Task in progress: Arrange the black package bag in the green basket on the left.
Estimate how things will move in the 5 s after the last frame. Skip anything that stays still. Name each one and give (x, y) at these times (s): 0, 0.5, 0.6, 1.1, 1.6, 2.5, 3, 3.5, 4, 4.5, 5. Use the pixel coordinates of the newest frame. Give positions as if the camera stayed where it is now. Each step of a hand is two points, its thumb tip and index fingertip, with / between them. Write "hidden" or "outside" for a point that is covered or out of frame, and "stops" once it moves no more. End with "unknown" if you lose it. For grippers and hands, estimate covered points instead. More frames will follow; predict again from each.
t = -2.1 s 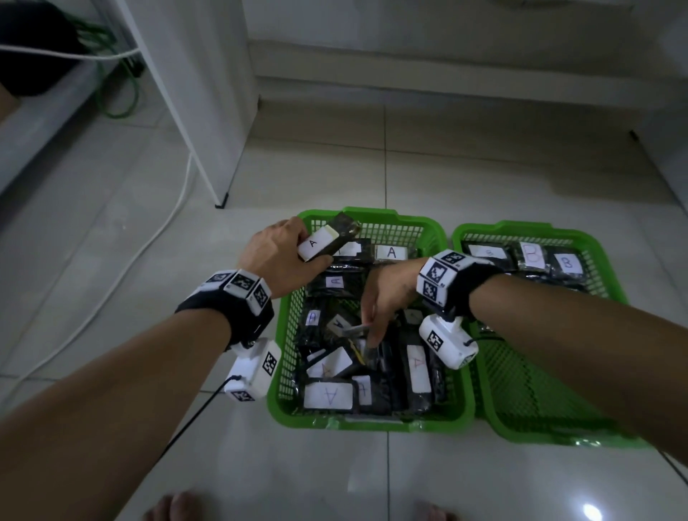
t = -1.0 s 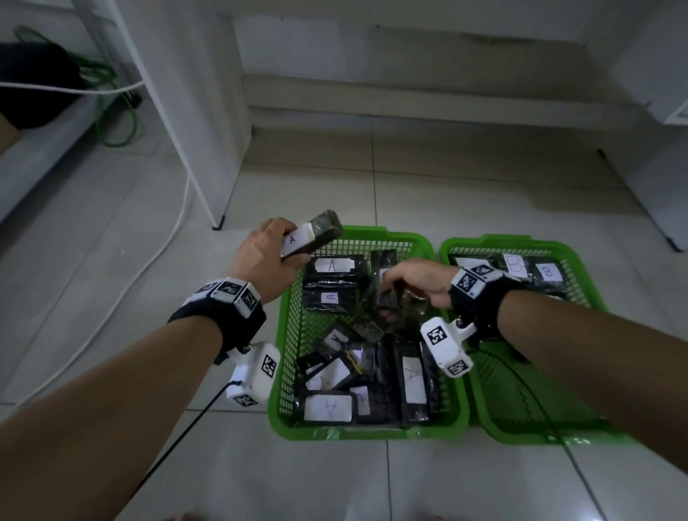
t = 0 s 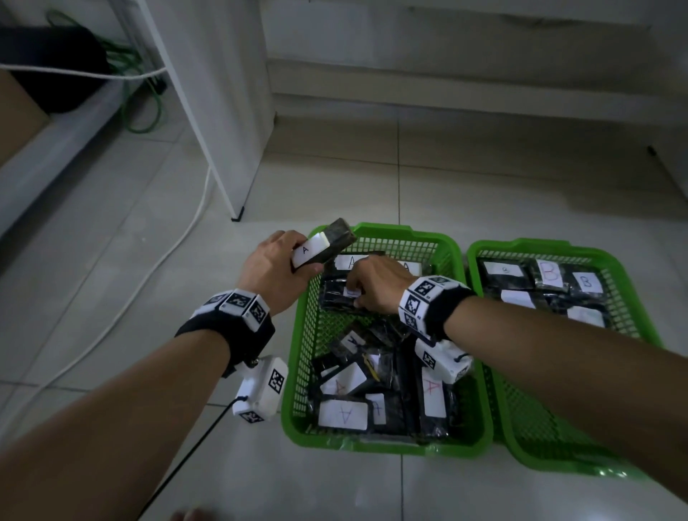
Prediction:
slim dark olive package with black A label: (323, 244) (390, 266) (403, 270) (402, 281) (370, 324) (356, 337) stops
long black package with red A label: (432, 395) (432, 395) (432, 395) (432, 395) (435, 395) (399, 272) (358, 263) (373, 287) (402, 287) (398, 325) (396, 326)
flat black package with small blue A label: hidden hidden hidden hidden hidden (372, 261) (333, 250) (350, 276) (373, 272) (343, 252) (343, 268)
left hand: (319, 267)/(303, 247) (372, 283)/(367, 255) (384, 286)/(378, 254) (387, 303)/(386, 268) (350, 335)/(354, 311) (399, 279)/(389, 261) (364, 272)/(340, 251) (380, 294)/(352, 283) (399, 289)/(394, 275) (355, 251)/(357, 253) (355, 265)/(358, 267)
right hand: (362, 306)/(362, 299) (403, 298)/(391, 257) (404, 297)/(404, 264) (403, 305)/(404, 280) (431, 386)/(418, 358) (395, 258)/(399, 249) (410, 346)/(392, 329) (408, 367)/(392, 354) (394, 274)/(402, 281) (404, 342)/(407, 325) (418, 328)/(402, 321)

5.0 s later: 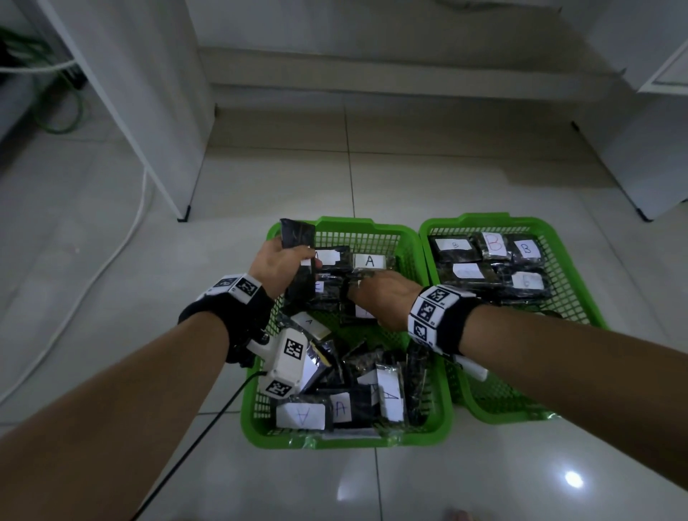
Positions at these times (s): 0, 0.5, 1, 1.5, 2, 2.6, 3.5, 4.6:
long black package with red A label: (357, 310) (351, 310) (356, 310) (371, 313) stops
flat black package with small blue A label: (298, 258) (291, 251) (294, 258) (320, 244) (358, 239) (346, 262) (360, 284) (358, 284)
left hand: (310, 253)/(314, 256) (296, 233)/(310, 241) (306, 230)/(314, 259) (333, 272)/(325, 258) (334, 264)/(345, 229) (323, 256)/(334, 233) (309, 270)/(321, 250) (295, 279)/(328, 253)
right hand: (378, 309)/(363, 304) (374, 319)/(367, 311) (370, 323)/(379, 311) (362, 275)/(362, 281) (378, 226)/(373, 225) (366, 278)/(368, 256) (374, 304)/(377, 279) (372, 294)/(365, 271)

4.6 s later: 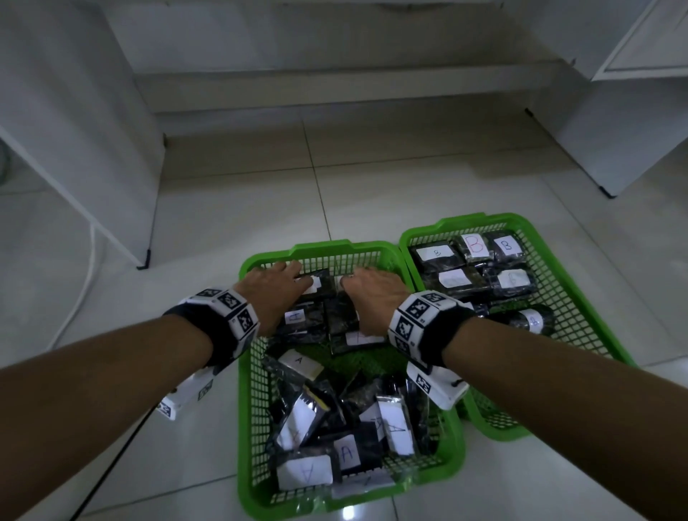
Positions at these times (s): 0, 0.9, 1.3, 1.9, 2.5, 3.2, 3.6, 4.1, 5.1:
slim dark olive package with black A label: (304, 366) (308, 333) (314, 340) (315, 381) (317, 380) (312, 388) (351, 313) (322, 341) (390, 390)
wide black pouch with large A label: (371, 417) (371, 417) (369, 418) (344, 314) (364, 284) (267, 283) (272, 290) (259, 263) (279, 352)
small dark packet with bold A label: hidden hidden hidden hidden hidden hidden (303, 389) (303, 389) (344, 373)
left hand: (277, 316)/(307, 282) (282, 352)/(288, 321) (295, 358)/(291, 335) (300, 383)/(296, 365) (343, 266)/(337, 272) (251, 247)/(260, 247) (258, 291)/(257, 268) (230, 261)/(231, 268) (274, 352)/(290, 335)
right hand: (360, 319)/(349, 295) (346, 357)/(344, 344) (371, 396)/(362, 375) (363, 289)/(361, 288) (342, 276)/(353, 249) (345, 403)/(330, 375) (370, 340)/(365, 319) (351, 350)/(344, 332) (357, 378)/(344, 364)

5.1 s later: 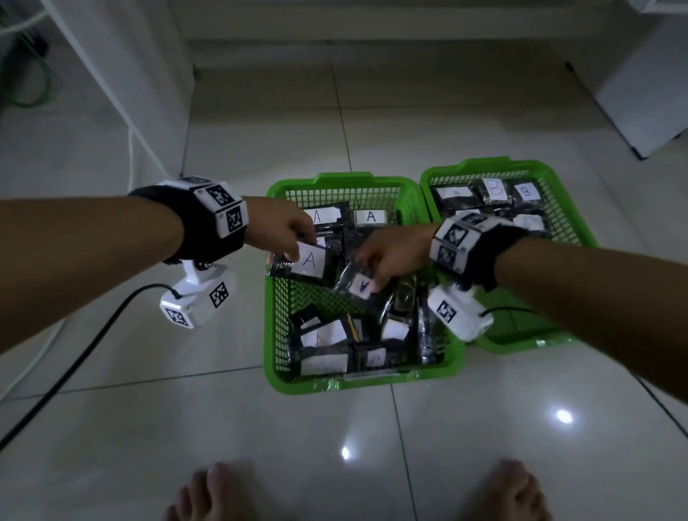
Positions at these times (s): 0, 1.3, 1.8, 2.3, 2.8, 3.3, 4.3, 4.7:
wide black pouch with large A label: (304, 261) (295, 282) (299, 331) stops
black package with yellow edge and red A label: (327, 334) (327, 334) (360, 301) (357, 275) (362, 279) (357, 276) (323, 278) (326, 278)
left hand: (300, 261)/(313, 250) (300, 268)/(299, 266) (306, 312)/(299, 309) (326, 254)/(335, 215) (334, 259)/(330, 240) (300, 252)/(326, 238) (314, 299)/(309, 278) (314, 292)/(301, 278)
right hand: (372, 290)/(361, 280) (345, 326)/(344, 313) (365, 293)/(371, 289) (366, 284)/(375, 273) (366, 284)/(380, 278) (362, 282)/(362, 271) (335, 296)/(343, 277) (368, 272)/(366, 263)

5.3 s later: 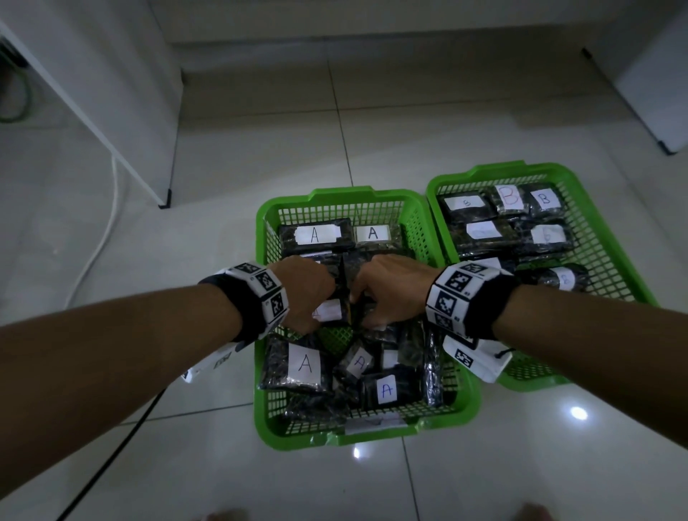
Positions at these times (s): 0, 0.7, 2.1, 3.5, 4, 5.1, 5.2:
slim dark olive package with black A label: (408, 335) (408, 335) (408, 335) (408, 335) (408, 335) (381, 288) (366, 264)
left hand: (316, 317)/(303, 302) (326, 315)/(319, 292) (305, 323)/(322, 273) (313, 302)/(312, 276) (320, 306)/(309, 278) (353, 292)/(361, 295) (326, 270)/(334, 268)
right hand: (365, 326)/(357, 306) (371, 336)/(394, 310) (396, 274)/(385, 256) (383, 282)/(387, 276) (382, 281)/(387, 276) (412, 298)/(387, 272) (406, 287)/(382, 255)

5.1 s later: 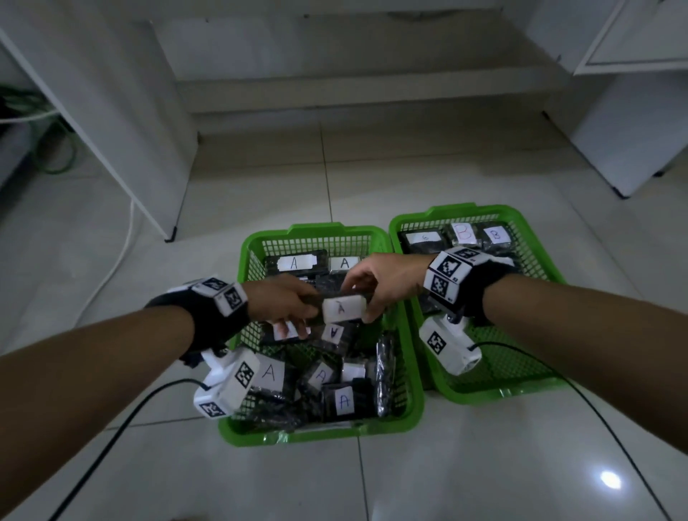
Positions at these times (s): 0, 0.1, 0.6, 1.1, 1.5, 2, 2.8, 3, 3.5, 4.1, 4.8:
slim dark olive package with black A label: (341, 308) (329, 287) (303, 261) (301, 278) (300, 271) (302, 288) (298, 279) (300, 288) (307, 287) (293, 287) (293, 287)
flat black package with small blue A label: hidden hidden (345, 291) (345, 291) (345, 291) (346, 287) (340, 292) (354, 267) (354, 247) (293, 260) (292, 264)
left hand: (311, 309)/(320, 312) (290, 290)/(299, 289) (251, 241)/(260, 238) (285, 288)/(291, 265) (284, 285)/(286, 262) (287, 298)/(288, 279) (281, 291)/(285, 274) (285, 298)/(291, 277) (292, 328)/(294, 291) (264, 243)/(260, 241) (273, 276)/(281, 263)
right hand: (364, 315)/(345, 294) (359, 306)/(341, 279) (319, 278)/(317, 251) (305, 292)/(308, 271) (348, 266)/(336, 248) (364, 286)/(355, 279) (361, 291)/(354, 291) (362, 260)/(356, 266) (370, 238)/(368, 250) (299, 279)/(302, 246) (310, 269)/(316, 267)

